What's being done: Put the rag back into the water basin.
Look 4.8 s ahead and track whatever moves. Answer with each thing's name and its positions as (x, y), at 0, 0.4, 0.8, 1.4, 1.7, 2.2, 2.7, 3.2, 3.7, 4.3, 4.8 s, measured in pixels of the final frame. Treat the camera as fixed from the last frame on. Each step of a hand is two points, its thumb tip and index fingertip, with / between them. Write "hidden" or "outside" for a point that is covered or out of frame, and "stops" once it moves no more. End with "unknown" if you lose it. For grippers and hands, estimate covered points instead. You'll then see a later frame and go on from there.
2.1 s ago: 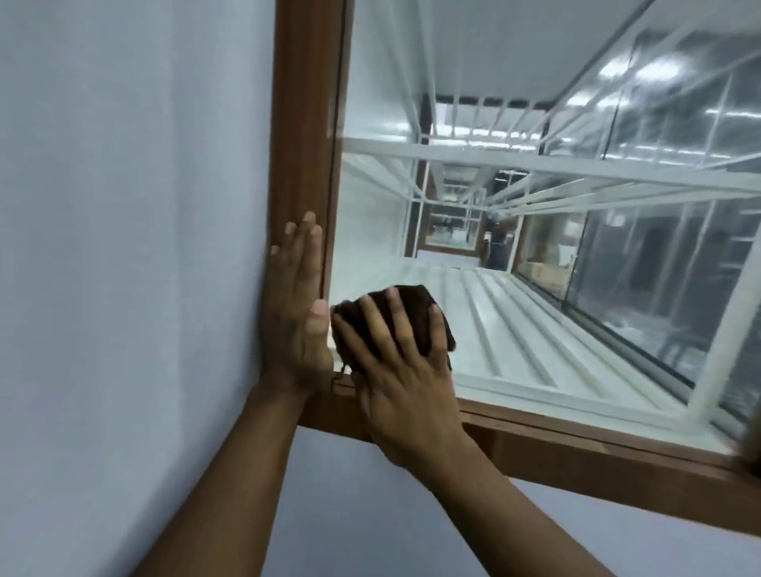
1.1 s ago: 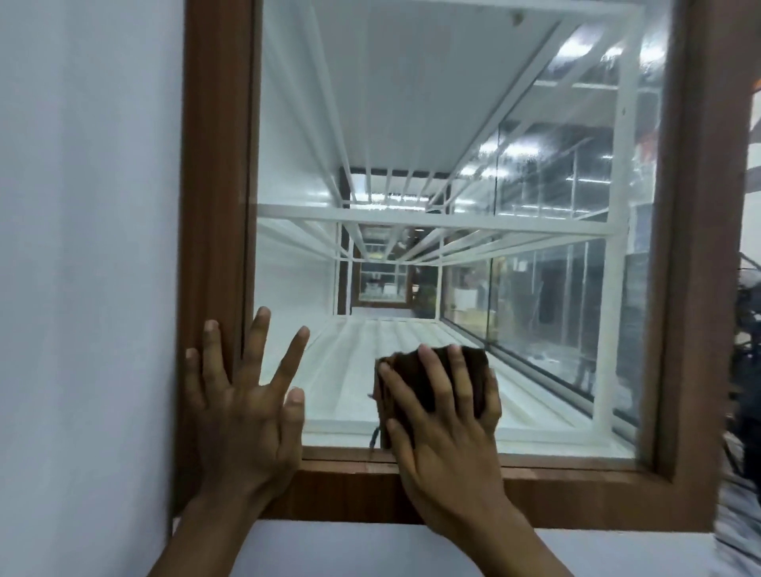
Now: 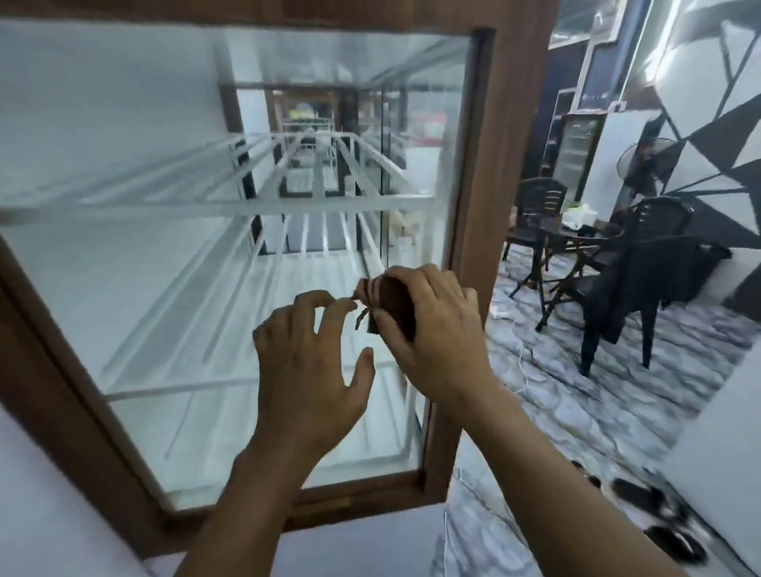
dark brown rag: (391, 307) (544, 429) (584, 478) (547, 375) (536, 329) (521, 283) (472, 243) (442, 222) (420, 209) (406, 206) (408, 204)
left hand: (368, 348)/(352, 305) (537, 467)/(514, 409) (569, 489)/(549, 442) (536, 382)/(518, 358) (527, 338)/(510, 322) (518, 281)/(501, 275) (464, 245)/(456, 239) (434, 222)/(427, 218) (412, 210)/(408, 206) (401, 208)/(399, 206) (401, 202)/(404, 202)
right hand: (381, 306)/(389, 274) (530, 436)/(529, 404) (573, 478)/(567, 453) (541, 376)/(536, 363) (531, 331)/(526, 323) (519, 284)/(513, 278) (470, 244)/(468, 241) (440, 221)/(439, 220) (419, 208)/(417, 208) (405, 205)/(403, 204) (408, 204)/(409, 205)

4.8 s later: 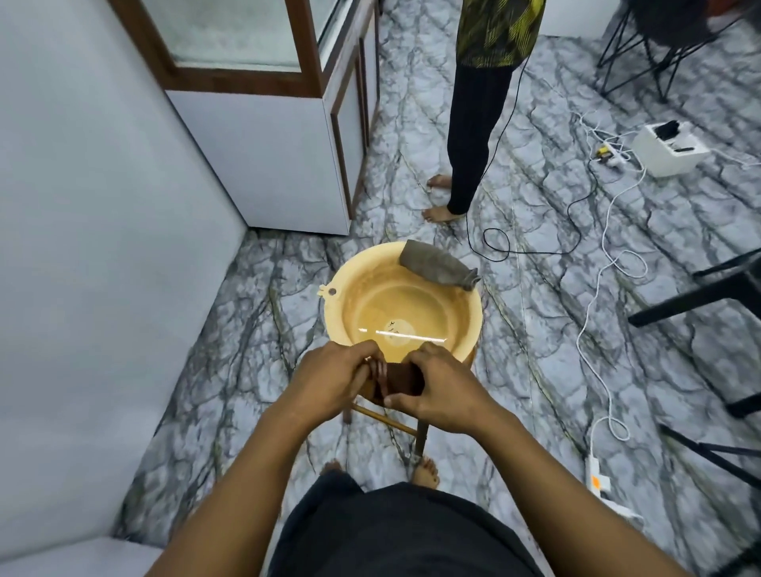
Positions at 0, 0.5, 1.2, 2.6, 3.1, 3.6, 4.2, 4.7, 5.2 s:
dark brown rag: (395, 379) (386, 352) (375, 352) (377, 351) (371, 384) (385, 386) (391, 381) (388, 379) (391, 372)
left hand: (365, 366)/(381, 361) (379, 347)/(389, 330) (366, 343)/(369, 324) (330, 350)/(365, 313) (333, 408)/(347, 373) (344, 375)/(346, 389) (353, 368)/(364, 368) (348, 366)/(348, 339) (339, 370)/(357, 346)
right hand: (382, 400)/(401, 373) (373, 367)/(392, 343) (377, 332)/(373, 361) (405, 338)/(409, 312) (403, 414)/(401, 386) (418, 386)/(415, 390) (421, 389)/(420, 375) (423, 387)/(440, 353) (433, 383)/(436, 365)

